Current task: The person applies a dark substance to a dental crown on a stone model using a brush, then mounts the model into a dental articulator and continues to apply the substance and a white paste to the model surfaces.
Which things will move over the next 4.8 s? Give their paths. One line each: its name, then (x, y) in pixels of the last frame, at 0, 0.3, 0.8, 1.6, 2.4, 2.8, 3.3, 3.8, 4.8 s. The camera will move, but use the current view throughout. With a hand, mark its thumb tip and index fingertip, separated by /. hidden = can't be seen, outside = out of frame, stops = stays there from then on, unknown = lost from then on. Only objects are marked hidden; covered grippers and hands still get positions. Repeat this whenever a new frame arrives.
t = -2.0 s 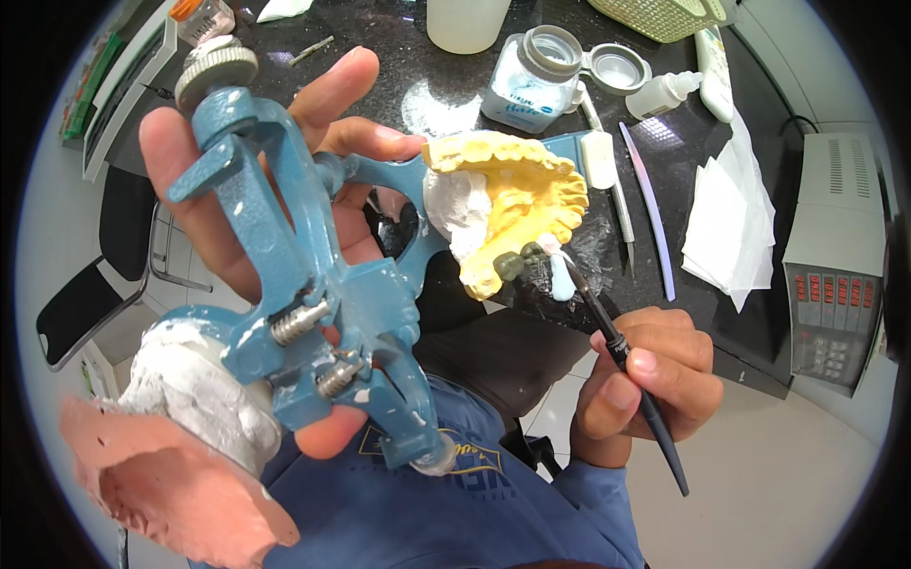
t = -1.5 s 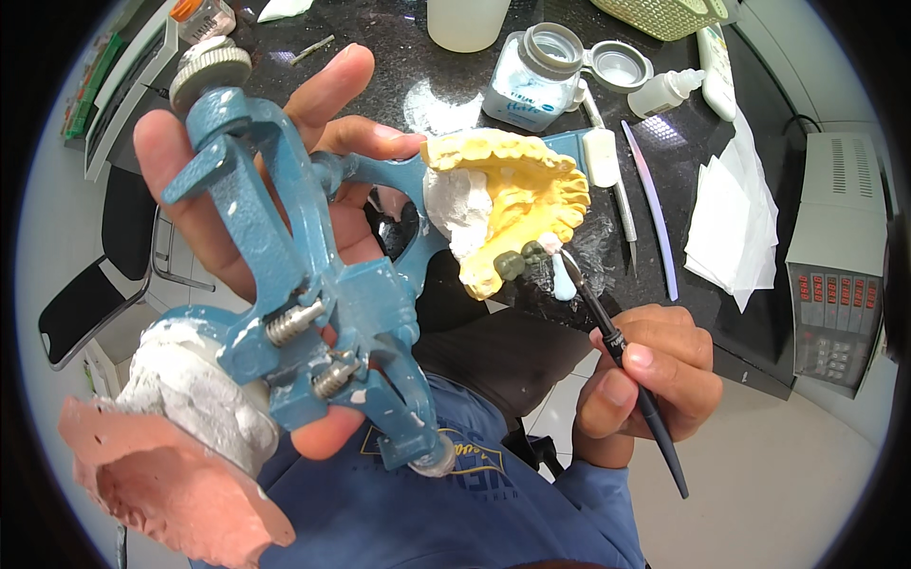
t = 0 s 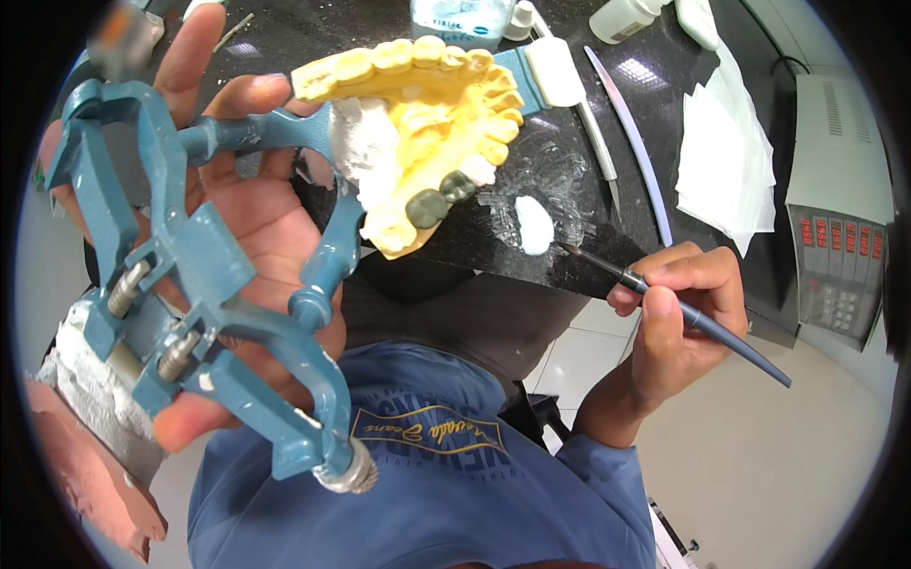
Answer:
blue dental articulator with stone models: (214, 253) (202, 252) (221, 257) (256, 266) (289, 270) (289, 265) (296, 265) (293, 266) (151, 300)
dark-handled dental brush: (673, 306) (669, 312) (667, 309) (678, 317) (628, 316) (623, 314) (626, 311) (630, 315) hidden
left hand: (204, 475)/(97, 131) (176, 471)/(111, 110) unknown
right hand: (650, 282)/(661, 272) (637, 284)/(649, 278) (635, 278)/(648, 277) (673, 320)/(687, 294) (605, 323)/(648, 311) (601, 324)/(641, 311) (603, 322)/(642, 308) (612, 325)/(652, 311) unknown

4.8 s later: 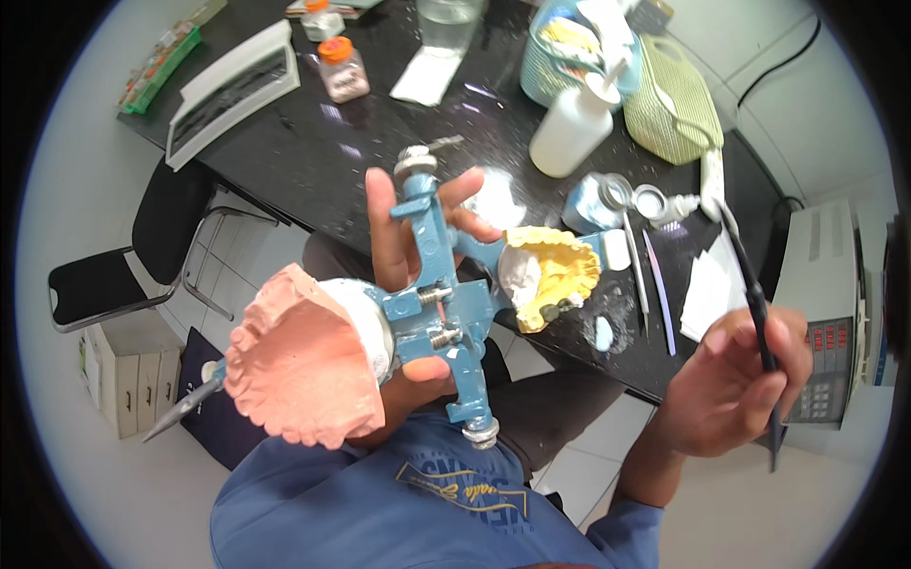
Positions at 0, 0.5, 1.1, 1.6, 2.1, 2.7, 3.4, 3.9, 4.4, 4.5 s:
blue dental articulator with stone models: (455, 307) (253, 266) (256, 254) hidden hidden hidden hidden (297, 236) stops
dark-handled dental brush: (759, 316) outside (494, 86) (510, 292) (477, 286) stops
left hand: (431, 404)/(370, 165) (210, 334)/(207, 201) (209, 319)/(216, 179) unknown
right hand: (775, 373)/(787, 313) outside (472, 89)/(476, 88) (505, 304)/(522, 281) (470, 306)/(480, 274) (466, 300)/(482, 273) stops

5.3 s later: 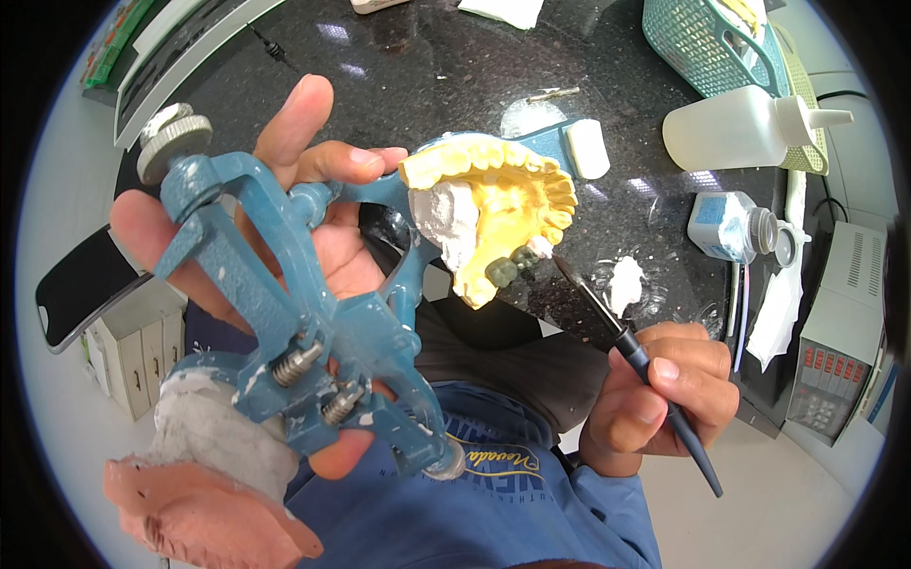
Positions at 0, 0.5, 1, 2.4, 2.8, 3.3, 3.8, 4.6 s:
blue dental articulator with stone models: (363, 327) (364, 327) (363, 325) (334, 286) (338, 285) (339, 300) (343, 310) (354, 332)
dark-handled dental brush: (642, 366) (635, 364) (638, 367) (623, 375) (625, 377) (646, 369) (639, 368) (638, 367)
left hand: (343, 546)/(83, 197) (366, 544)/(89, 240) (312, 524)/(117, 161) (180, 357)/(245, 66) (168, 327)/(251, 57) (139, 303)/(258, 56) (132, 306)/(254, 68) (127, 281)/(266, 71)
right hand: (619, 380)/(663, 366) (612, 376)/(657, 364) (614, 381)/(658, 370) (592, 383)/(637, 384) (592, 383)/(637, 384) (645, 419)/(672, 372) (636, 417)/(661, 368) (628, 382)/(655, 362)

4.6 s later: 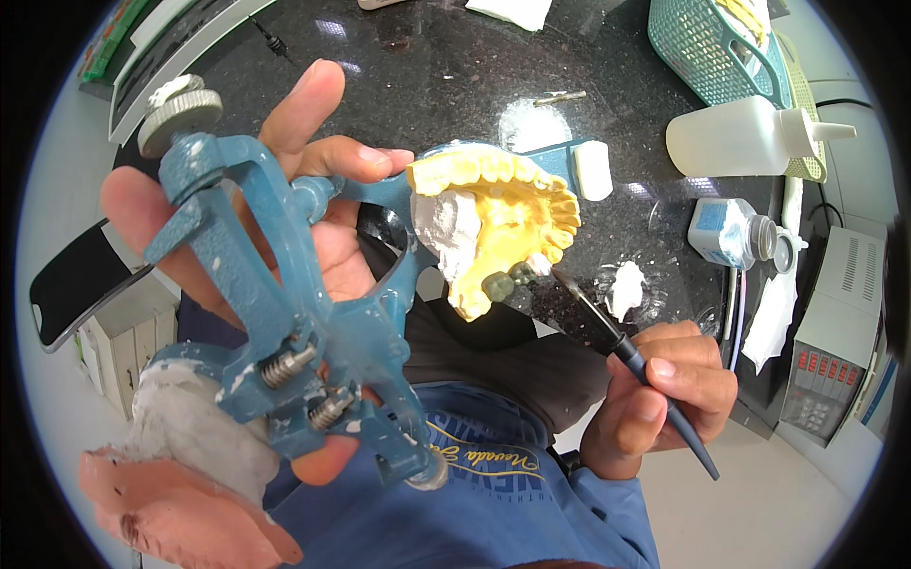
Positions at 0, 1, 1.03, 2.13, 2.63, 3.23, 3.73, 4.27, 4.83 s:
blue dental articulator with stone models: (353, 330) (358, 341) (359, 343) hidden (367, 342) (354, 313) (359, 312) (284, 268) (310, 476)
dark-handled dental brush: (638, 366) (643, 380) (640, 380) (628, 368) (620, 370) (625, 373) (629, 371) (707, 410) (650, 477)
left hand: (120, 279)/(265, 61) (122, 268)/(273, 80) (121, 271)/(274, 82) unknown
right hand: (627, 381)/(655, 361) (627, 393)/(666, 382) (622, 390)/(659, 382) (614, 377)/(646, 367) (605, 375)/(636, 370) (607, 385)/(646, 377) (621, 397)/(650, 366) (702, 372)/(741, 303) (559, 541)/(692, 312)

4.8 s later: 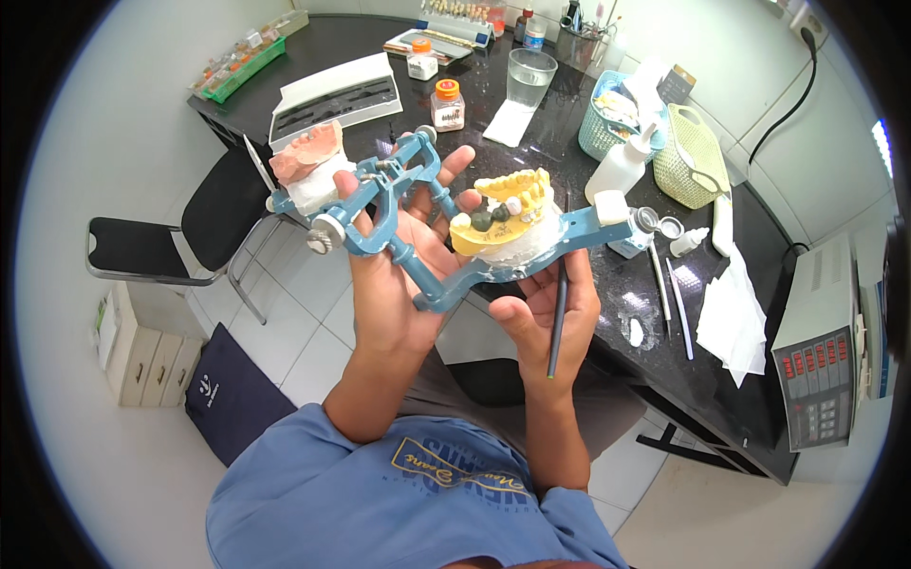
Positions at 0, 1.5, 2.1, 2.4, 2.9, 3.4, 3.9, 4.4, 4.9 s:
blue dental articulator with stone models: (413, 192) (580, 266) (574, 272) (575, 274) (560, 283) (555, 310) (568, 314) (570, 313) (570, 336)
dark-handled dental brush: (559, 299) (666, 371) (663, 370) (663, 372) (637, 379) (616, 405) (624, 409) (624, 407) (619, 419)
left hand: (334, 179)/(421, 144) (529, 195)/(542, 110) (535, 209)/(547, 126) (543, 215)/(551, 128) (573, 214)/(564, 122) (637, 289)/(619, 150) (637, 286)/(614, 155) (650, 285)/(620, 156) (666, 370)/(631, 159)
right hand: (495, 292)/(548, 207) (636, 327)/(663, 249) (631, 328)/(654, 251) (631, 333)/(654, 250) (599, 343)/(629, 261) (584, 377)/(627, 287) (600, 381)/(634, 294) (598, 376)/(634, 290) (604, 407)/(634, 294)

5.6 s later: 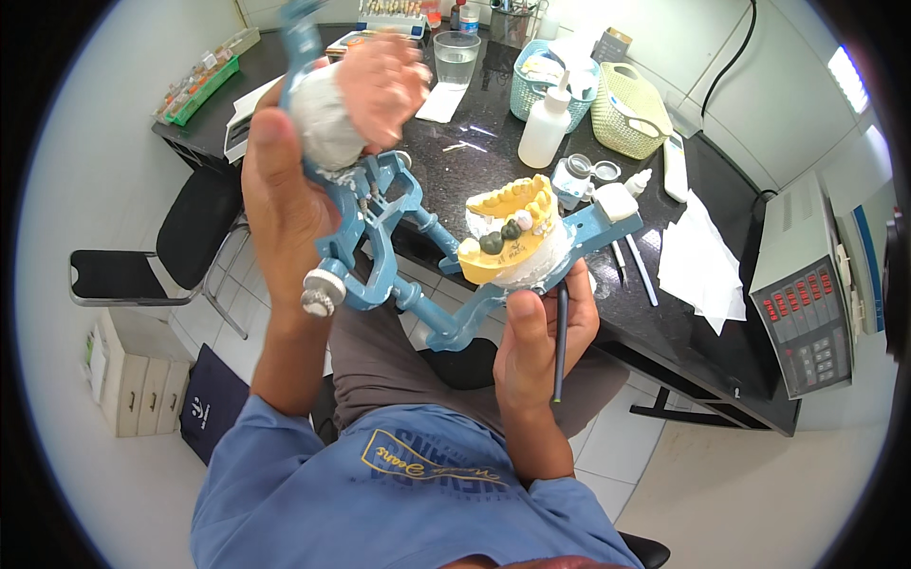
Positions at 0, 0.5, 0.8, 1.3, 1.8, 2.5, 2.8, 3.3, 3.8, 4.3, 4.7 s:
blue dental articulator with stone models: (406, 213) (409, 184) (409, 180) (398, 186) (411, 186) (413, 183) (412, 185) (428, 184) (419, 167) (414, 165) hidden
dark-handled dental brush: (561, 330) (548, 293) (543, 284) (558, 306) (662, 316) (649, 330) (649, 330) (619, 288) (547, 243) (540, 244) (538, 245)
left hand: (268, 112)/(346, 78) (264, 204)/(308, 148) (301, 257)/(347, 144) (311, 214)/(340, 146) (330, 210)/(349, 149) (383, 227)/(361, 154) (375, 227)/(358, 148) (334, 208)/(372, 138) (350, 176)/(384, 140) (374, 184)/(382, 135) unknown
right hand: (518, 291)/(554, 223) (505, 252)/(534, 212) (506, 238)/(531, 201) (549, 278)/(524, 235) (642, 301)/(638, 287) (627, 320)/(637, 318) (626, 320)/(637, 316) (607, 306)/(624, 285) (527, 257)/(560, 246) (522, 257)/(553, 245) (521, 257)/(549, 242)

